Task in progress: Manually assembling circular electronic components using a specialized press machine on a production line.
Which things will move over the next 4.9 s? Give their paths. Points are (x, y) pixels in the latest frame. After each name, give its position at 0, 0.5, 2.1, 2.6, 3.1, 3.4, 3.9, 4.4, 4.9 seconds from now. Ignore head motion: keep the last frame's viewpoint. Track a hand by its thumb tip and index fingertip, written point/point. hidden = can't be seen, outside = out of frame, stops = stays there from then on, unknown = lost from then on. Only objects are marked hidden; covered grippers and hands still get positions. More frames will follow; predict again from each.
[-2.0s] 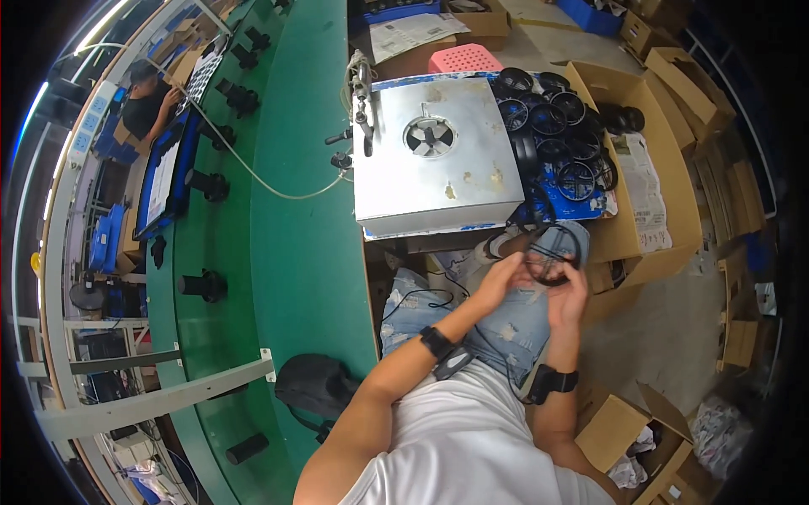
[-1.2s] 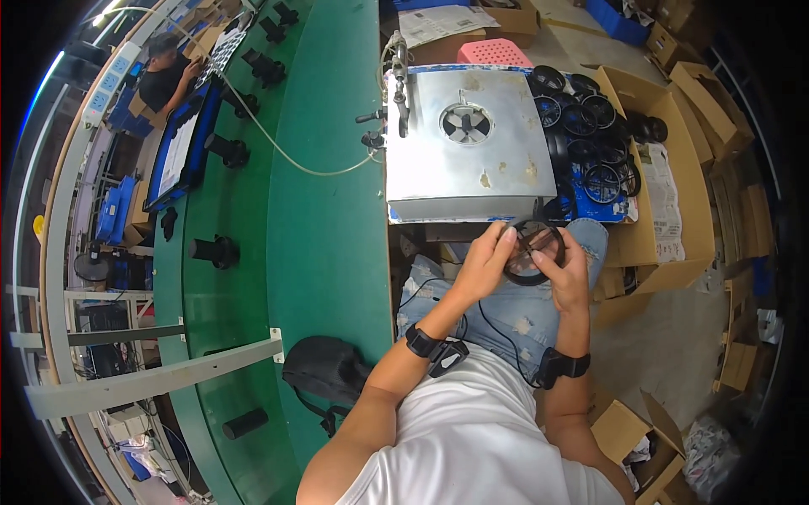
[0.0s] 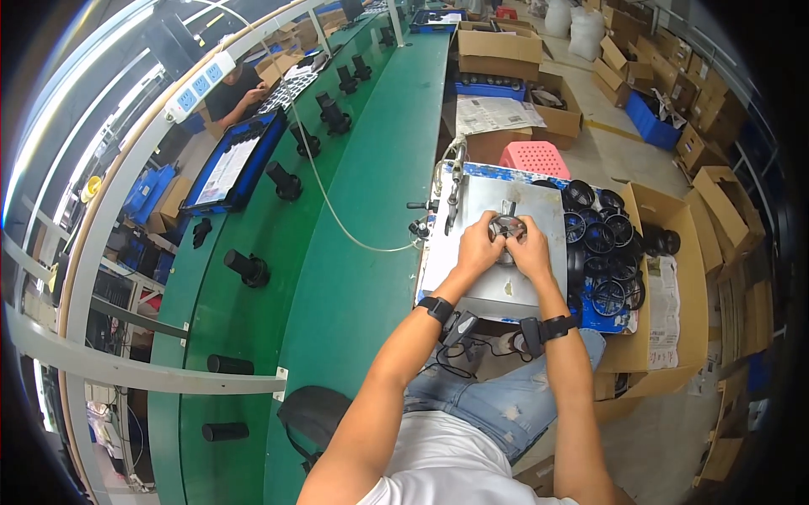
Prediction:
black cylindrical housing: (230, 365) (230, 365) (230, 365) (230, 365) (230, 365) (230, 365) (230, 365) (230, 365) (285, 384)
left hand: (502, 240)/(498, 218) (499, 234)/(496, 208) (483, 226)/(481, 212) (505, 260)/(498, 249) (515, 258)/(503, 251) (513, 260)/(502, 252) (482, 268)/(486, 247) (256, 276)/(241, 267) (264, 298)/(251, 287)
right hand: (511, 238)/(514, 223) (516, 228)/(517, 209) (507, 232)/(516, 214) (519, 229)/(520, 222) (523, 226)/(526, 220) (526, 226)/(525, 218) (532, 224)/(537, 225) (551, 247)/(551, 248) (544, 241)/(543, 244)

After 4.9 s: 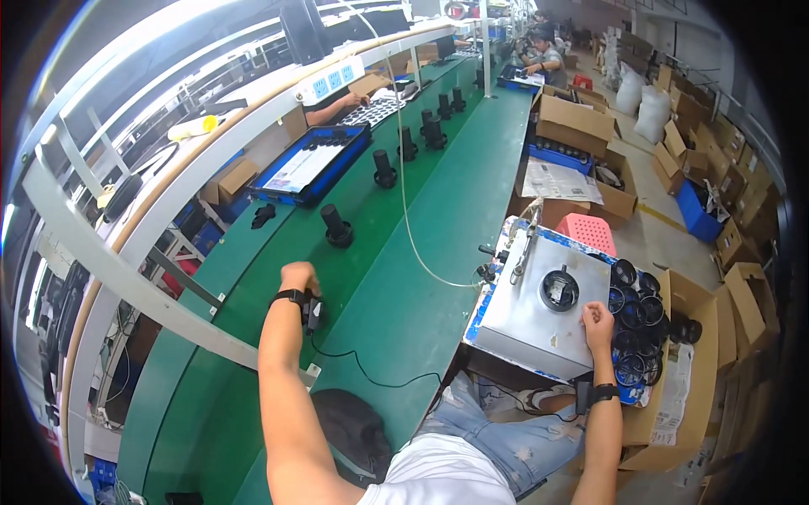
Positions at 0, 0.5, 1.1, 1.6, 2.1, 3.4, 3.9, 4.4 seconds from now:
black cylindrical housing: (352, 353) (522, 402) (579, 385) (581, 392) (611, 340) (559, 234) (553, 234) (543, 229)
left hand: (316, 298)/(305, 284) (505, 386)/(538, 354) (535, 387)/(542, 376) (532, 379)/(544, 366) (559, 374)/(563, 327) (519, 325)/(523, 315) (520, 327)/(522, 321) (521, 333)/(523, 326)
right hand: (586, 307)/(585, 309) (516, 382)/(507, 355) (587, 368)/(583, 337) (602, 384)/(596, 342) (624, 364)/(631, 322) (581, 261)/(587, 249) (559, 270)/(577, 262) (558, 287)/(565, 269)

